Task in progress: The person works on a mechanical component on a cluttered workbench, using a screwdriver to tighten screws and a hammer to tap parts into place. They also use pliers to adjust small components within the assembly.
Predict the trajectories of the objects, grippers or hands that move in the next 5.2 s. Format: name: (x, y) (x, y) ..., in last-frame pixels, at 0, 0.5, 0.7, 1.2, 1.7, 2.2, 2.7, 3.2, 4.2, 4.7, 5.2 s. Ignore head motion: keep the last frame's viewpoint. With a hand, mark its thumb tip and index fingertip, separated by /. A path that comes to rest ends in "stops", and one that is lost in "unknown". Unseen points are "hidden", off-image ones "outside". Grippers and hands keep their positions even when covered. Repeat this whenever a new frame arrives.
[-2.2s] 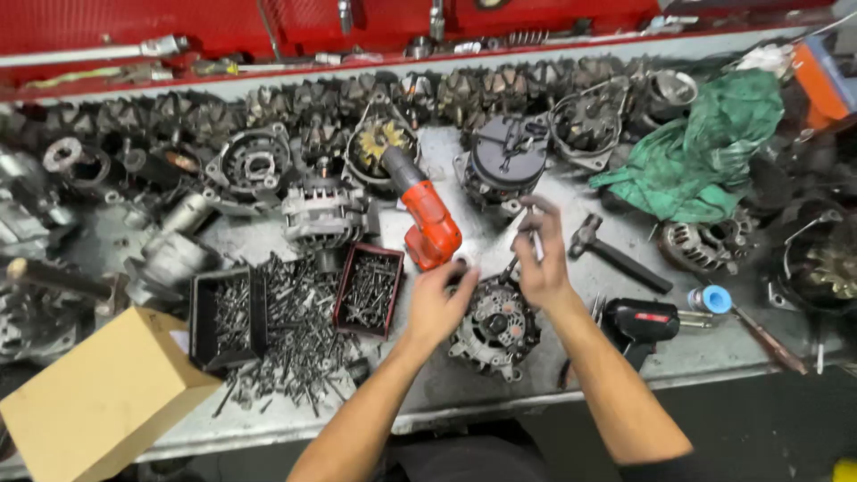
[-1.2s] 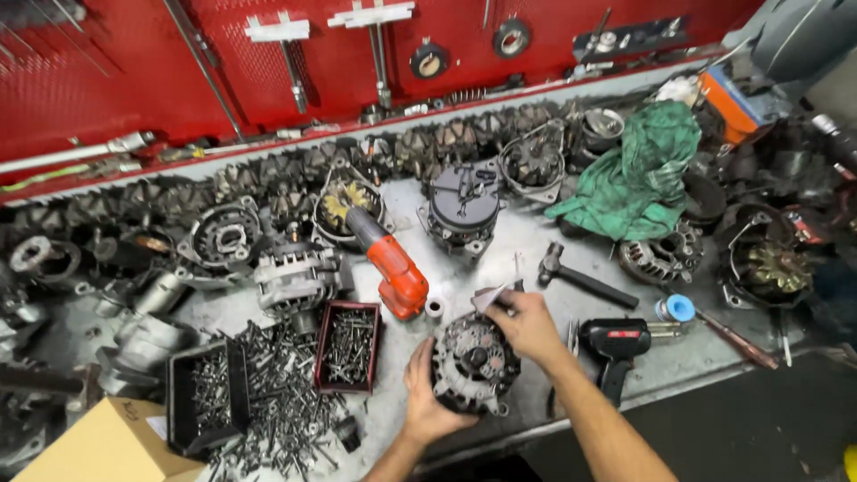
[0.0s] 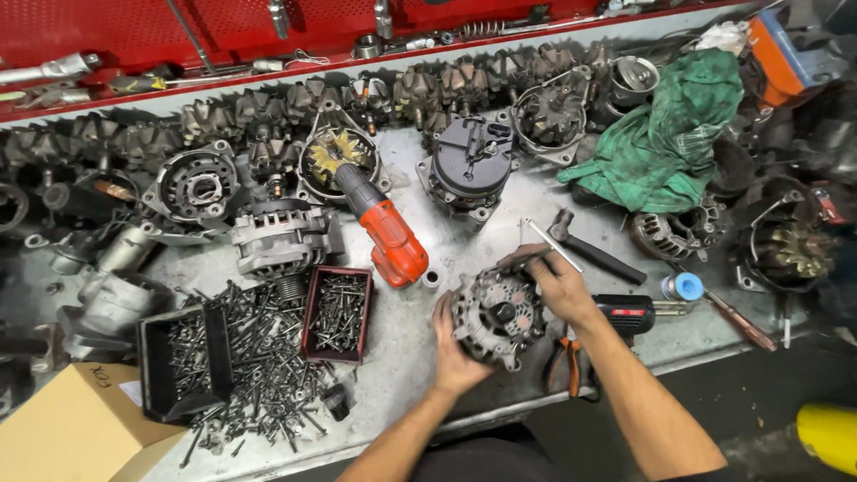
alternator with exposed rectifier: (498, 316) (503, 300) (506, 292) (510, 305) stops
T-handle socket wrench: (550, 248) (555, 235) (548, 232) (552, 237) (542, 234) (546, 240) (541, 241) (541, 248) (564, 251) (558, 236) (504, 237)
left hand: (509, 362)/(456, 291) (501, 363)/(459, 269) (500, 333)/(457, 308) (540, 259)/(539, 237) (542, 267)/(532, 240) (544, 261)/(534, 250) (532, 264)/(526, 248) (533, 267)/(526, 251) (535, 273)/(531, 254) (545, 271)/(534, 254) (443, 265)/(489, 248)
right hand: (529, 259)/(510, 261) (525, 253)/(533, 250) (536, 247)/(531, 232) (535, 250)/(548, 258) (549, 241)/(550, 214) (573, 228)/(550, 227) (536, 218)/(558, 220) (553, 235)/(560, 228) (572, 232)/(554, 230) (558, 234)/(591, 243) (519, 229)/(528, 221)

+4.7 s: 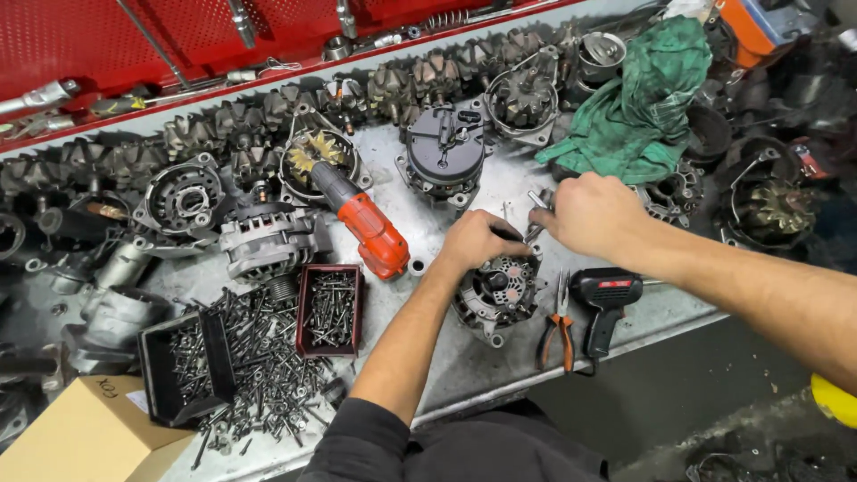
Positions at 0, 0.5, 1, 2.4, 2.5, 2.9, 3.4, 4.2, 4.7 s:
T-handle socket wrench: (538, 217) (483, 221) (468, 236) (463, 232) (466, 235) (459, 228) (467, 222) (474, 227) (474, 239)
left hand: (530, 253)/(519, 238) (427, 252)/(471, 234) (483, 312)/(449, 262) (512, 330)/(480, 251) stops
right hand: (538, 215)/(572, 221) (497, 212)/(505, 203) (478, 227)/(485, 219) (490, 232)/(463, 234) (484, 235)/(484, 233) (472, 225)/(461, 223) (464, 228)/(502, 233) (462, 211)/(493, 207) (490, 232)/(489, 223)

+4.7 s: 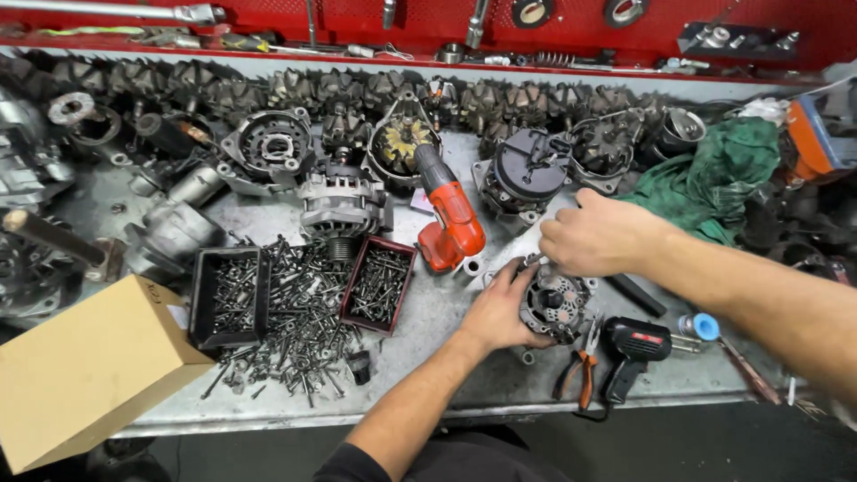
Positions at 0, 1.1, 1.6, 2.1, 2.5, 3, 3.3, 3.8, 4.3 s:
T-handle socket wrench: (541, 253) (548, 239) (540, 247) (546, 240) (531, 246) (524, 228) (560, 275) (567, 297) (573, 318)
left hand: (551, 348)/(536, 265) (553, 344)/(539, 261) (553, 345)/(539, 263) (550, 346)/(537, 264) (550, 346)/(536, 263) (545, 353)/(534, 264) (527, 378)/(521, 294) (524, 336)/(524, 312) (549, 335)/(543, 324)
right hand: (558, 250)/(560, 242) (553, 228)/(568, 227) (542, 243)/(573, 242) (596, 255)/(558, 225) (559, 256)/(534, 231) (536, 227)/(550, 222) (573, 283)/(581, 276) (573, 314)/(575, 316) (581, 320)/(568, 312)

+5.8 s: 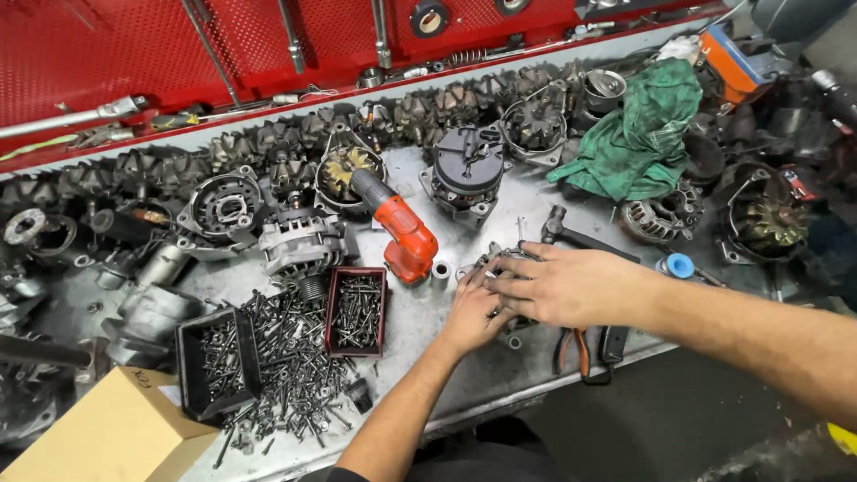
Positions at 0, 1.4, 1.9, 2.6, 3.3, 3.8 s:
T-handle socket wrench: hidden (517, 316) (499, 281) (509, 306) (510, 308) (544, 285)
left hand: (517, 309)/(513, 300) (506, 331)/(511, 305) (516, 348)/(518, 293) (505, 332)/(506, 305) (504, 334)/(512, 249) (535, 317)/(494, 258)
right hand: (523, 299)/(506, 293) (516, 298)/(504, 290) (498, 297)/(510, 286) (503, 261)/(491, 282) (507, 308)/(505, 279) (550, 297)/(573, 313)

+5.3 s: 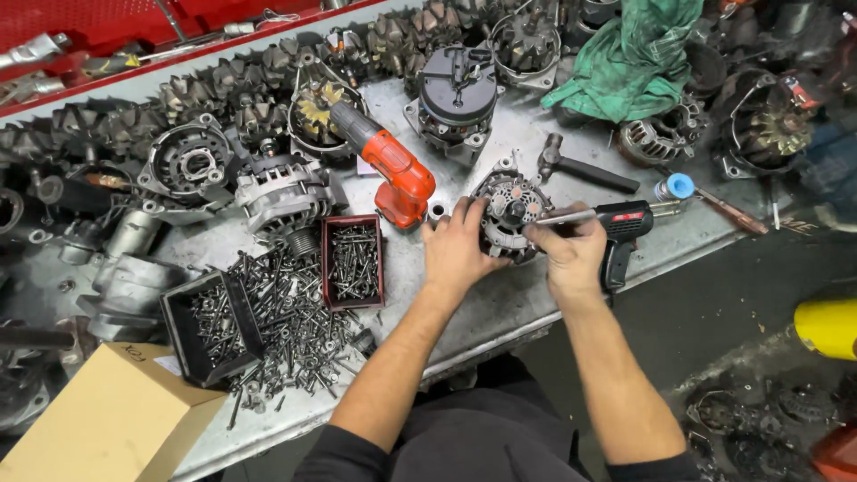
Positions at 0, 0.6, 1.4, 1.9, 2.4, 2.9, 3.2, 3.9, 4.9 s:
T-handle socket wrench: (560, 220) (553, 218) (589, 207) (568, 245) (549, 222) (555, 230) (549, 209) (546, 239) (570, 264)
left hand: (505, 265)/(485, 201) (501, 268)/(487, 201) (520, 273)/(470, 208) (488, 264)/(491, 190) (528, 272)/(521, 180) (530, 272)/(519, 181) (533, 268)/(512, 179) (537, 269)/(504, 174) (530, 274)/(507, 180)
right hand: (523, 232)/(556, 225) (517, 205)/(536, 197) (595, 185)/(568, 188) (579, 242)/(563, 223) (555, 234)/(565, 223) (590, 232)/(557, 227) (548, 229)/(558, 213) (544, 246)/(570, 237) (584, 286)/(569, 238)

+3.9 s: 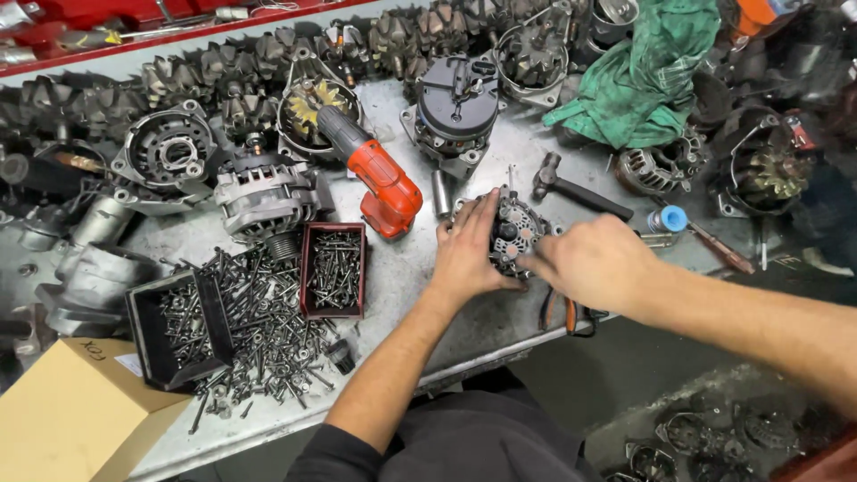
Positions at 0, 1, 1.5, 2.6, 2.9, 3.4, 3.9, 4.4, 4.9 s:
alternator with exposed rectifier: (508, 238) (504, 241) (512, 238) (508, 240) (502, 242) (502, 241) (501, 238) (501, 242) (497, 252)
T-handle socket wrench: (533, 262) (556, 291) (555, 217) (578, 203) (575, 212) (562, 206) (558, 206) (553, 205) (577, 253)
left hand: (522, 289)/(496, 190) (514, 294)/(499, 197) (528, 292)/(491, 200) (528, 289)/(490, 218) (512, 297)/(489, 219) (512, 297)/(490, 220) (519, 293)/(488, 222) (513, 295)/(489, 221) (485, 305)/(493, 223)
right hand: (530, 271)/(557, 262) (568, 315)/(557, 264) (547, 255)/(570, 247) (575, 187)/(560, 164) (566, 239)/(578, 184) (568, 198)/(583, 197) (582, 185)/(589, 181) (564, 179)/(575, 182) (612, 271)/(589, 230)

